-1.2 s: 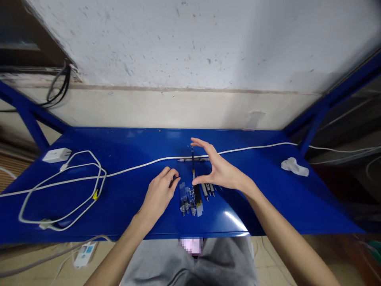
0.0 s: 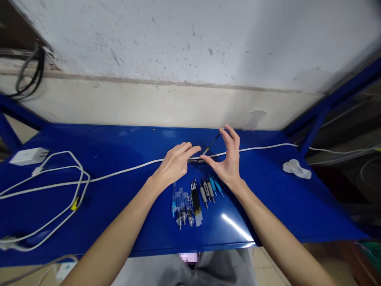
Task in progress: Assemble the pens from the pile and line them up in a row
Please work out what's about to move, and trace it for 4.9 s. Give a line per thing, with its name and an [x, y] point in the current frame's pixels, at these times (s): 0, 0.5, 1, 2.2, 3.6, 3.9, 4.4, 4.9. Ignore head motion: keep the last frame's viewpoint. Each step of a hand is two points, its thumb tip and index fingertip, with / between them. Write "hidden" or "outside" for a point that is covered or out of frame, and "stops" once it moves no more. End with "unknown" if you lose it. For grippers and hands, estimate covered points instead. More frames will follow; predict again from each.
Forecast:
clear pen barrel with blue clicker: [173, 172] [186, 162] [187, 161] [181, 154] [173, 156] [174, 156] stops
black ink refill: [213, 143] [210, 145] [208, 146] [200, 148] [193, 152] [194, 153] stops
left hand: [188, 153]/[202, 148] [200, 161]/[202, 157] [198, 158]/[199, 157] [193, 153]/[193, 152] [192, 152]/[191, 154] [193, 153]/[191, 155] stops
right hand: [202, 156]/[219, 128] [202, 156]/[208, 138] [215, 145]/[210, 140] [213, 145]/[211, 141] [195, 188]/[196, 184] [192, 205]/[193, 194] [190, 202]/[193, 194] [186, 197]/[190, 189]

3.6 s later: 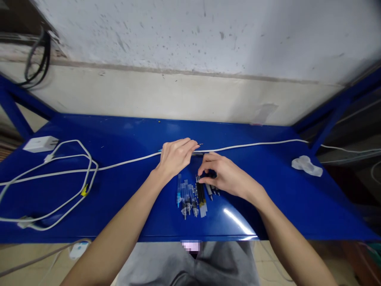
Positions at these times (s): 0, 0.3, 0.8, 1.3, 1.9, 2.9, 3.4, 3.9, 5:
clear pen barrel with blue clicker: [177, 149] [179, 150] [178, 150] [179, 151] [178, 150] [178, 151] [181, 153] [180, 153] [183, 155]
small metal pen spring: hidden hidden hidden hidden hidden [191, 181] [204, 151] [204, 151] hidden
left hand: [197, 145]/[196, 147] [198, 146]/[196, 149] [198, 146]/[196, 149] [198, 148]/[197, 150] [199, 148]/[198, 150] [198, 148]/[197, 151] [199, 150]/[201, 150] [199, 151]/[200, 155] [205, 155]/[204, 153]
right hand: [199, 181]/[200, 177] [196, 197]/[197, 187] [194, 195]/[198, 187] [190, 190]/[194, 182] [191, 191]/[194, 188] [193, 177]/[191, 183] [205, 150]/[203, 150] [207, 148]/[205, 151] [202, 153]/[206, 161]

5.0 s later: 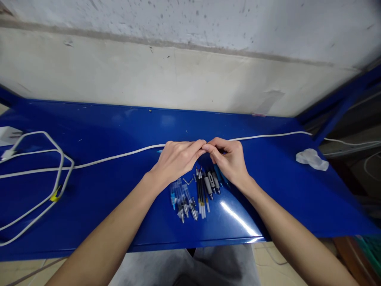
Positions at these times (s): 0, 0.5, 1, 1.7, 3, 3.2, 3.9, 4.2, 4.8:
blue pen grip with tip: [224, 180] [224, 180] [224, 180] [233, 130] [213, 134] [210, 136] [211, 135] [209, 135] [213, 136]
left hand: [204, 149]/[203, 146] [201, 147]/[202, 145] [195, 144]/[196, 149] [196, 147]/[195, 151] [197, 143]/[198, 147] [196, 143]/[198, 147] [197, 143]/[199, 146] [197, 143]/[197, 142] [196, 155]/[211, 132]
right hand: [202, 146]/[206, 156] [216, 133]/[212, 142] [230, 198]/[221, 160] [239, 117]/[224, 132] [214, 128]/[211, 133] [212, 129]/[209, 134] [211, 130]/[209, 135] [207, 135]/[205, 134] [198, 149]/[194, 150]

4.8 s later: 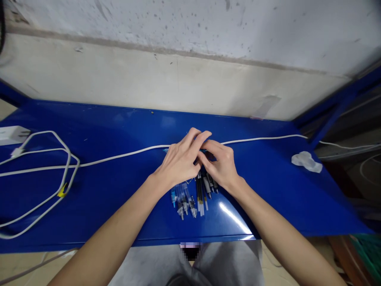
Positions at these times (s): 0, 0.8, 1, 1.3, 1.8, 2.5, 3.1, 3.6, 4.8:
clear pen barrel with blue clicker: [183, 148] [190, 142] [188, 143] [190, 144] [186, 138] [186, 141] [187, 143] [187, 143] [189, 151]
blue pen grip with tip: [212, 139] [216, 140] [213, 141] [215, 143] [210, 142] [211, 145] [214, 146] [213, 146] [212, 152]
left hand: [196, 156]/[211, 135] [196, 142]/[198, 142] [197, 142]/[200, 142] [197, 143]/[201, 143] [192, 138]/[197, 140] [192, 138]/[197, 142] [199, 145]/[199, 143] [199, 144]/[197, 145] [201, 152]/[196, 155]
right hand: [198, 150]/[194, 151] [205, 137]/[208, 145] [208, 136]/[207, 143] [206, 136]/[208, 148] [200, 145]/[200, 145] [200, 145]/[200, 149] [203, 143]/[203, 148] [203, 143]/[203, 150] [235, 127]/[225, 136]

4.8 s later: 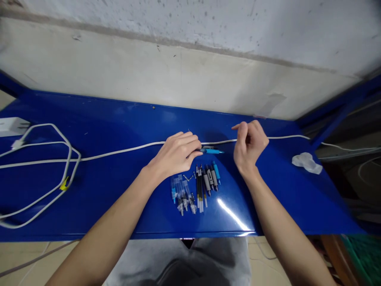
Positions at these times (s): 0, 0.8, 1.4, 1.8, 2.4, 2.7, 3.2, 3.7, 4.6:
blue pen grip with tip: [213, 151] [206, 151] stops
clear pen barrel with blue clicker: [173, 191] [173, 191] [173, 191] [171, 177] [167, 146] [185, 139] [181, 136] [186, 131] [178, 137]
left hand: [203, 151]/[198, 153] [196, 152]/[197, 152] [173, 171]/[174, 169] [170, 169]/[173, 166] [166, 132]/[169, 124] [185, 125]/[184, 121] [184, 135]/[193, 129] [185, 133]/[193, 128] [178, 136]/[191, 135]
right hand: [238, 127]/[227, 135] [231, 124]/[225, 138] [228, 126]/[225, 140] [227, 126]/[225, 140] [227, 126]/[224, 141] [226, 126]/[224, 140] [225, 127]/[222, 140] [223, 126]/[222, 141] [204, 211]/[193, 161]

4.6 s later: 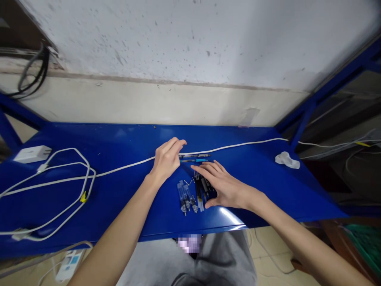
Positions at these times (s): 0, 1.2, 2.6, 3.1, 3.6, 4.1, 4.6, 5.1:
clear pen barrel with blue clicker: [177, 148] [184, 158] [183, 151] [184, 152] [184, 152] [185, 152] hidden hidden
black ink refill: hidden [200, 141] [192, 147] [194, 150] [195, 149] [196, 150] [196, 148] hidden
left hand: [178, 147]/[187, 145] [192, 154]/[197, 151] [190, 149]/[190, 149] [193, 151]/[193, 150] [194, 151]/[193, 151] [194, 150]/[194, 149] [193, 150]/[195, 150] [195, 151]/[194, 155]
right hand: [205, 210]/[191, 166] [194, 155]/[196, 138] [204, 147]/[198, 143] [204, 146]/[207, 136] [199, 149]/[205, 138] [199, 147]/[199, 150] [199, 146]/[204, 156] [197, 149]/[201, 158]

